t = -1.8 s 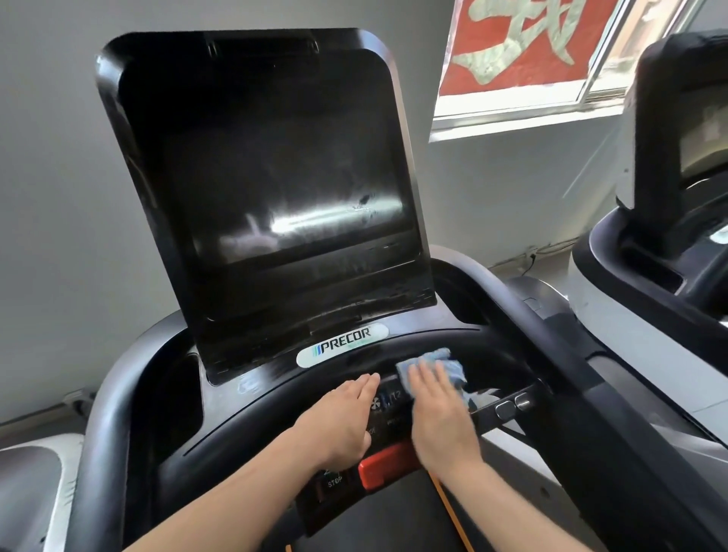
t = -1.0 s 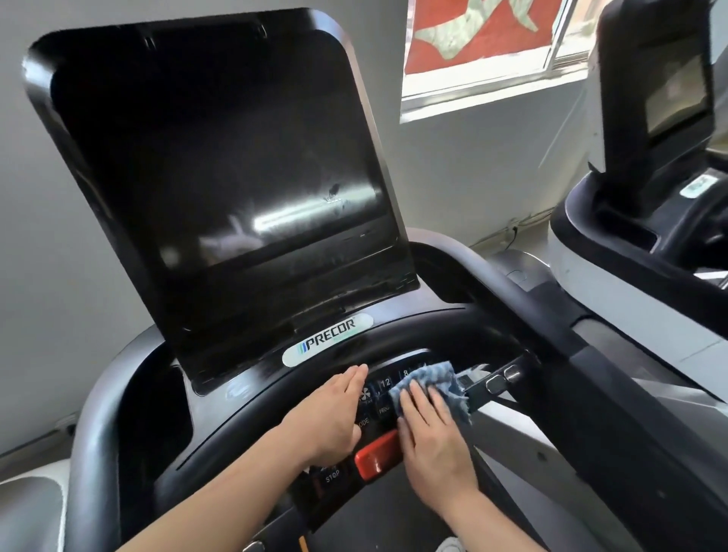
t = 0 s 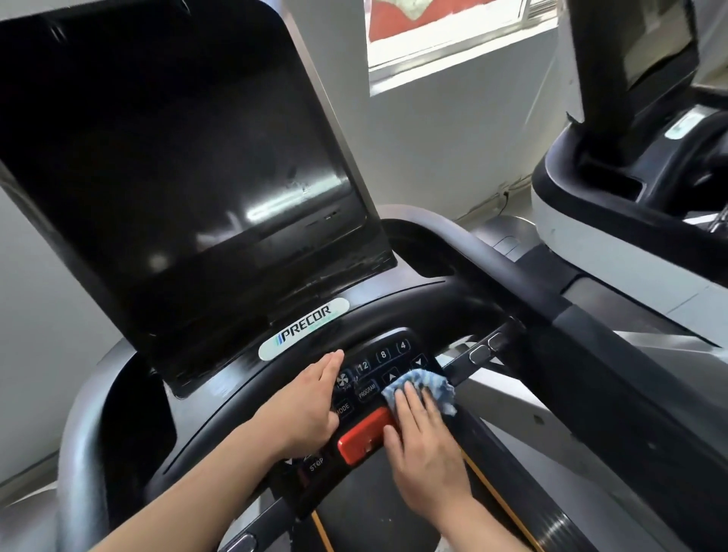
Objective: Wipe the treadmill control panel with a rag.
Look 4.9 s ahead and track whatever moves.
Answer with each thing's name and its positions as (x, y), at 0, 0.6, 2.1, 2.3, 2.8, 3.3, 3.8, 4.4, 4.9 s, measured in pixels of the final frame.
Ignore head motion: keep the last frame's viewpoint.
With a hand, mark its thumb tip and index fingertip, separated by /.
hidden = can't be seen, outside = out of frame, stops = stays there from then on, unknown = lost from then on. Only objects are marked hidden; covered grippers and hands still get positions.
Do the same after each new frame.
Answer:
light blue rag: (422, 388) (449, 373) (400, 382) (404, 391) (413, 403) (424, 401) (438, 396) (440, 400) (334, 360)
left hand: (331, 407)/(338, 344) (329, 406)/(339, 342) (330, 410)/(337, 343) (331, 409)/(338, 342) (331, 410)/(338, 344) (332, 408)/(339, 343) (332, 409)/(339, 342) (332, 409)/(339, 344) (311, 410)/(317, 354)
right hand: (392, 427)/(402, 394) (431, 410)/(434, 385) (418, 422)/(406, 383) (420, 425)/(408, 391) (432, 438)/(419, 402) (433, 438)/(431, 393) (448, 435)/(450, 393) (450, 433)/(447, 405) (357, 376)/(342, 355)

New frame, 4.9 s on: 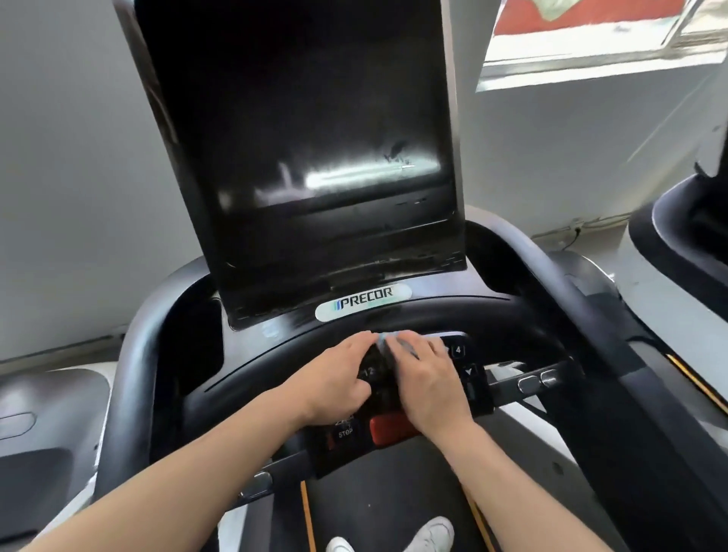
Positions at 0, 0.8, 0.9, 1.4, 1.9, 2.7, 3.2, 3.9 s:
light blue rag: (388, 343) (395, 339) (409, 339) (421, 346) (418, 375) (431, 383) (400, 393) (404, 362)
left hand: (359, 383)/(376, 332) (352, 392)/(372, 337) (353, 391)/(371, 336) (355, 395)/(373, 341) (354, 398)/(373, 344) (352, 397)/(372, 343) (351, 395)/(372, 343) (336, 390)/(362, 342)
right hand: (406, 366)/(396, 340) (390, 367)/(377, 345) (416, 354)/(401, 336) (413, 384)/(404, 345) (420, 416)/(402, 377) (425, 412)/(409, 405) (389, 427)/(376, 419) (398, 393)/(386, 362)

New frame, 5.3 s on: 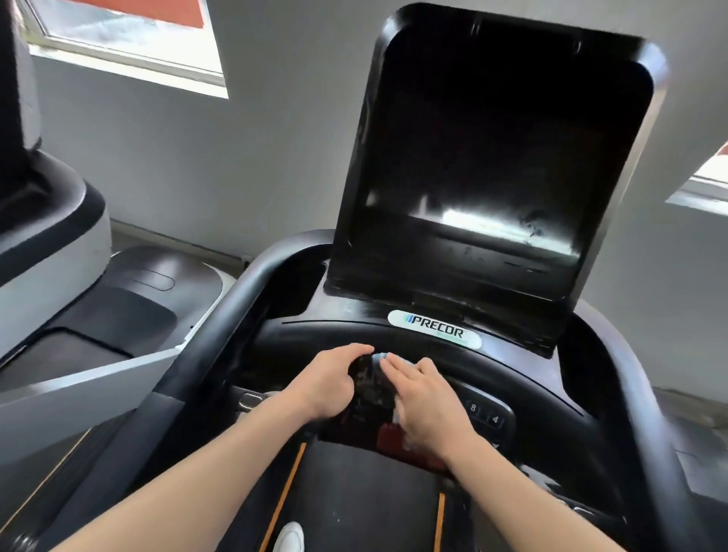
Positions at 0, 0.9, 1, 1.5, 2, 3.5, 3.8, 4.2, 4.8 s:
light blue rag: (380, 360) (386, 363) (403, 351) (375, 356) (376, 344) (349, 380) (354, 397) (354, 390) (366, 405)
left hand: (333, 379)/(367, 348) (343, 385)/(365, 346) (338, 385)/(361, 347) (322, 378)/(337, 335) (354, 337)/(341, 323) (363, 398)/(373, 371) (377, 412)/(386, 391) (374, 410)/(382, 392) (365, 407)/(368, 390)
right hand: (406, 401)/(388, 364) (419, 389)/(381, 364) (391, 386)/(355, 361) (391, 384)/(351, 366) (384, 327)/(370, 314) (408, 371)/(401, 357) (407, 372)/(401, 361) (410, 374)/(400, 352) (408, 380)/(392, 351)

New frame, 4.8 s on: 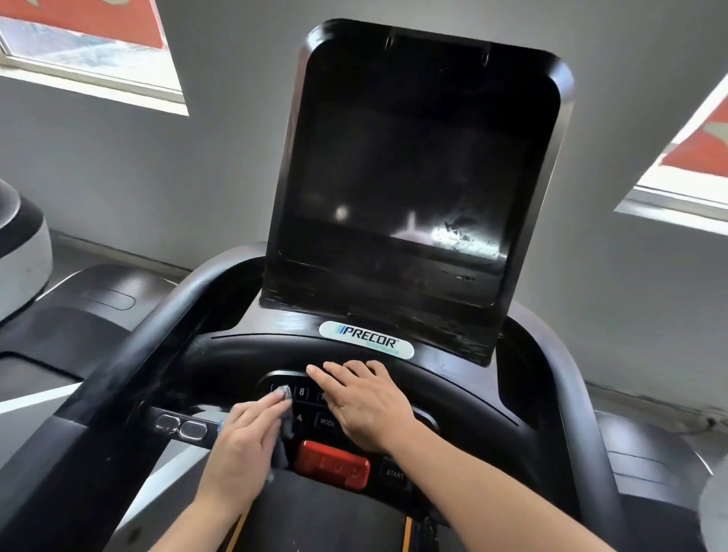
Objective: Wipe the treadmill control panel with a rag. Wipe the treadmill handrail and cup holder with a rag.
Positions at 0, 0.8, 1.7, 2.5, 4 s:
light blue rag: (281, 421) (285, 446) (262, 458) (254, 447) (229, 339)
left hand: (278, 424)/(286, 405) (291, 463)/(300, 444) (259, 453)/(255, 429) (241, 442)/(241, 424) (239, 461)/(229, 433)
right hand: (325, 393)/(312, 363) (324, 394)/(312, 365) (326, 391)/(312, 364) (326, 392)/(313, 364) (244, 375)/(239, 378)

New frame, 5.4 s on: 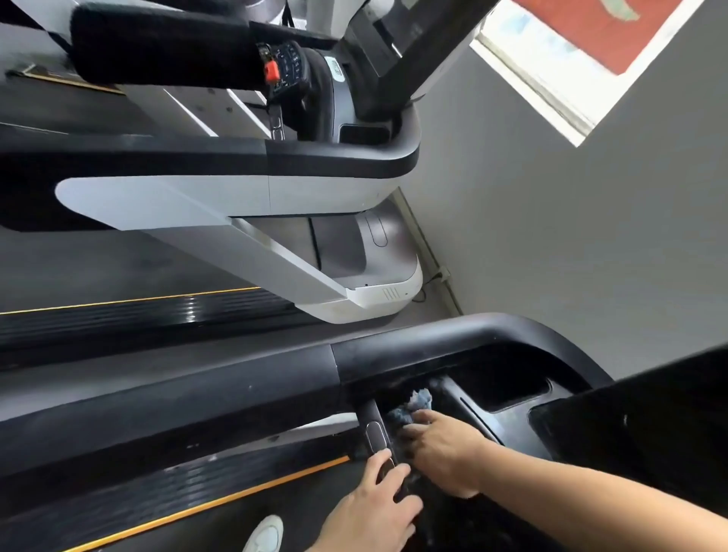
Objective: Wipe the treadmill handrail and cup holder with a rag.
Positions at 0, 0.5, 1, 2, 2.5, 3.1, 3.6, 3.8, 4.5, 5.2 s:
light blue rag: (413, 406) (425, 398) (377, 397) (392, 487) (381, 453) (387, 432) (414, 508) (460, 474) (486, 532) outside
left hand: (414, 534)/(412, 514) (412, 534)/(417, 514) (409, 528)/(415, 493) (357, 473)/(380, 471) (367, 446)/(396, 435) (348, 439)/(380, 430) (388, 482)/(415, 477) (392, 467)/(416, 457) (402, 483)/(429, 476) (435, 549)/(471, 540)
right hand: (441, 474)/(439, 473) (422, 431)/(412, 428) (381, 383)/(388, 386) outside/(386, 539) (371, 490)/(370, 465) (361, 424)/(373, 401) (408, 536)/(399, 487) (459, 500)/(466, 486) (428, 539)/outside outside

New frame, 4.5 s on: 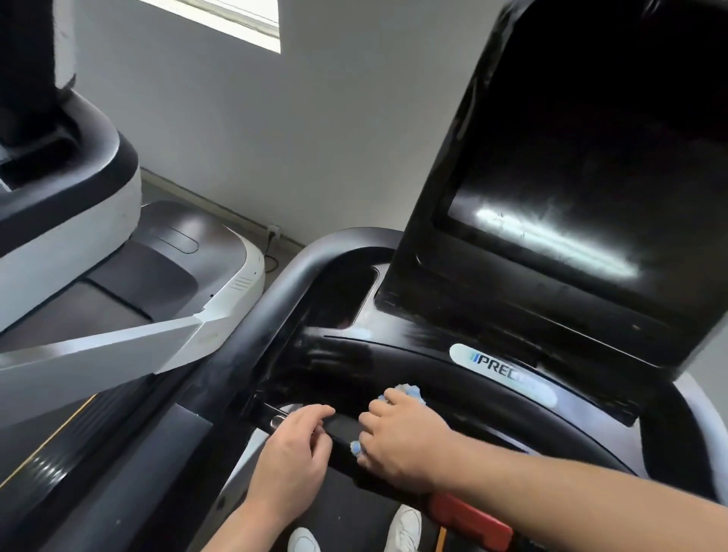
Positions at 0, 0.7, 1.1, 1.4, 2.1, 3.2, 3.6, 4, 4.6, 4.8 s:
light blue rag: (392, 410) (454, 415) (563, 478) (611, 509) (640, 508) (622, 548) outside outside outside (611, 544)
left hand: (319, 441)/(333, 417) (370, 457)/(385, 427) (438, 452)/(455, 424) (585, 507)/(602, 486) (623, 482)/(692, 539) (577, 533)/(576, 532) outside/(602, 549) outside (592, 551)/outside outside
right hand: (361, 456)/(382, 451) (442, 434)/(444, 401) (565, 497)/(562, 463) (558, 499)/(551, 463) outside outside outside outside outside outside

